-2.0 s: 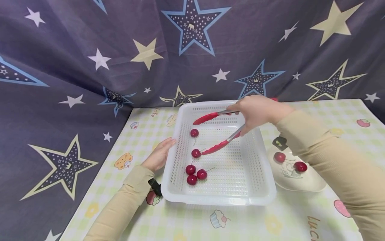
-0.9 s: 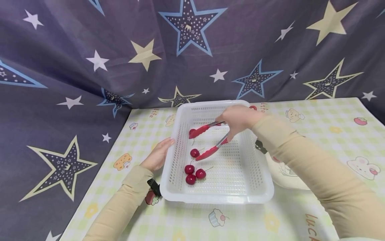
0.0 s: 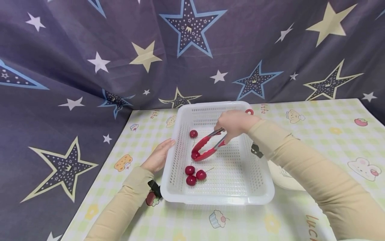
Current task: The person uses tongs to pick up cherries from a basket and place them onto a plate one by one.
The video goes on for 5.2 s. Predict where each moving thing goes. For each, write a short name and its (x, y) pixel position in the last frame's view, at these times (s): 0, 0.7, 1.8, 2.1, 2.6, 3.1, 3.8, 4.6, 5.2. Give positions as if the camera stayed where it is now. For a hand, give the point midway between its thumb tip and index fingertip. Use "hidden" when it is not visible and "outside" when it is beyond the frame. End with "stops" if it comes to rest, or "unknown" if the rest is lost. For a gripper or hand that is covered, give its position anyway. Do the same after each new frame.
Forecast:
red and steel tongs: (215, 139) (217, 137) (226, 131) (234, 131) (243, 131) (256, 130) (295, 129) (319, 160) (316, 165)
dark red cherry: (196, 155) (196, 153) (199, 143) (204, 142) (209, 139) (220, 135) (254, 127) (280, 158) (278, 166)
right hand: (216, 140) (218, 136) (228, 128) (236, 129) (243, 130) (258, 129) (296, 130) (322, 161) (319, 165)

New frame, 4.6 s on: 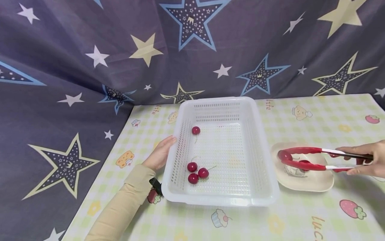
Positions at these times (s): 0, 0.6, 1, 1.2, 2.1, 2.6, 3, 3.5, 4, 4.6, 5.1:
red and steel tongs: (328, 160) (324, 165) (323, 166) (324, 166) (331, 160) (334, 155) (334, 147) (319, 132) (302, 122) (268, 119) (241, 117)
dark red cherry: (286, 157) (284, 165) (283, 166) (283, 167) stops
right hand: (330, 161) (327, 165) (328, 165) (328, 165) (330, 159) (334, 156) (339, 146) (326, 132) (308, 123) (270, 118) (242, 115)

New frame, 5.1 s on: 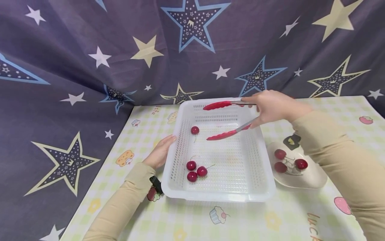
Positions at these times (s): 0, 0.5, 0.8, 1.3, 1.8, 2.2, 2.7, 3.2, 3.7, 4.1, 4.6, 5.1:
red and steel tongs: (239, 116) (221, 118) (218, 120) (215, 125) (215, 127) (215, 130) (216, 129) (217, 126) (218, 123) (224, 121) (237, 124) (246, 129)
dark red cherry: (195, 131) (195, 131) (195, 131) (195, 131) (195, 131) (196, 135) (199, 136) (200, 132) (200, 128) (203, 125) (215, 127) (220, 131)
right hand: (240, 114) (221, 118) (216, 122) (215, 127) (215, 127) (216, 131) (217, 133) (218, 130) (220, 124) (225, 122) (238, 124) (247, 129)

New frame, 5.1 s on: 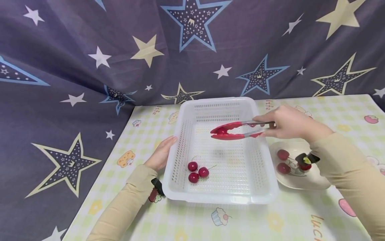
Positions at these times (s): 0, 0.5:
red and steel tongs: (248, 129) (260, 135)
dark red cherry: (222, 131) (230, 137)
right hand: (249, 130) (261, 135)

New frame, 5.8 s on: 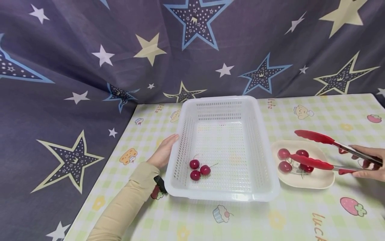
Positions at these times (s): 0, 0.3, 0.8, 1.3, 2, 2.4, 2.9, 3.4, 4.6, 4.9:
red and steel tongs: (338, 157) (340, 152) (339, 144) (324, 133) (308, 126) (294, 120) (259, 125) (238, 139) (232, 153) (232, 155)
right hand: (341, 157) (343, 154) (341, 146) (325, 134) (310, 129) (298, 122) (258, 125) (237, 136) (233, 152) (232, 153)

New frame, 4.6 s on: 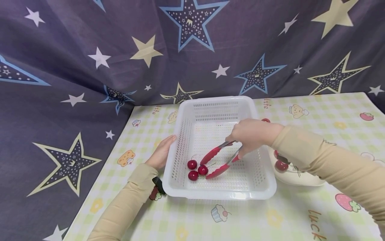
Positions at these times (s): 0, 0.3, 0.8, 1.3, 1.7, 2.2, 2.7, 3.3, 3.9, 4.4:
red and steel tongs: (229, 153) (229, 154) (229, 154) (230, 152) (233, 147) (242, 142) (251, 139) (258, 132) (280, 129) (300, 130)
dark red cherry: (203, 170) (204, 172) (205, 174) (205, 171) (204, 163) (208, 153) (214, 144) (220, 136) (239, 130) (258, 129)
right hand: (230, 152) (229, 152) (229, 153) (232, 152) (234, 146) (243, 140) (250, 139) (261, 132) (285, 130) (306, 131)

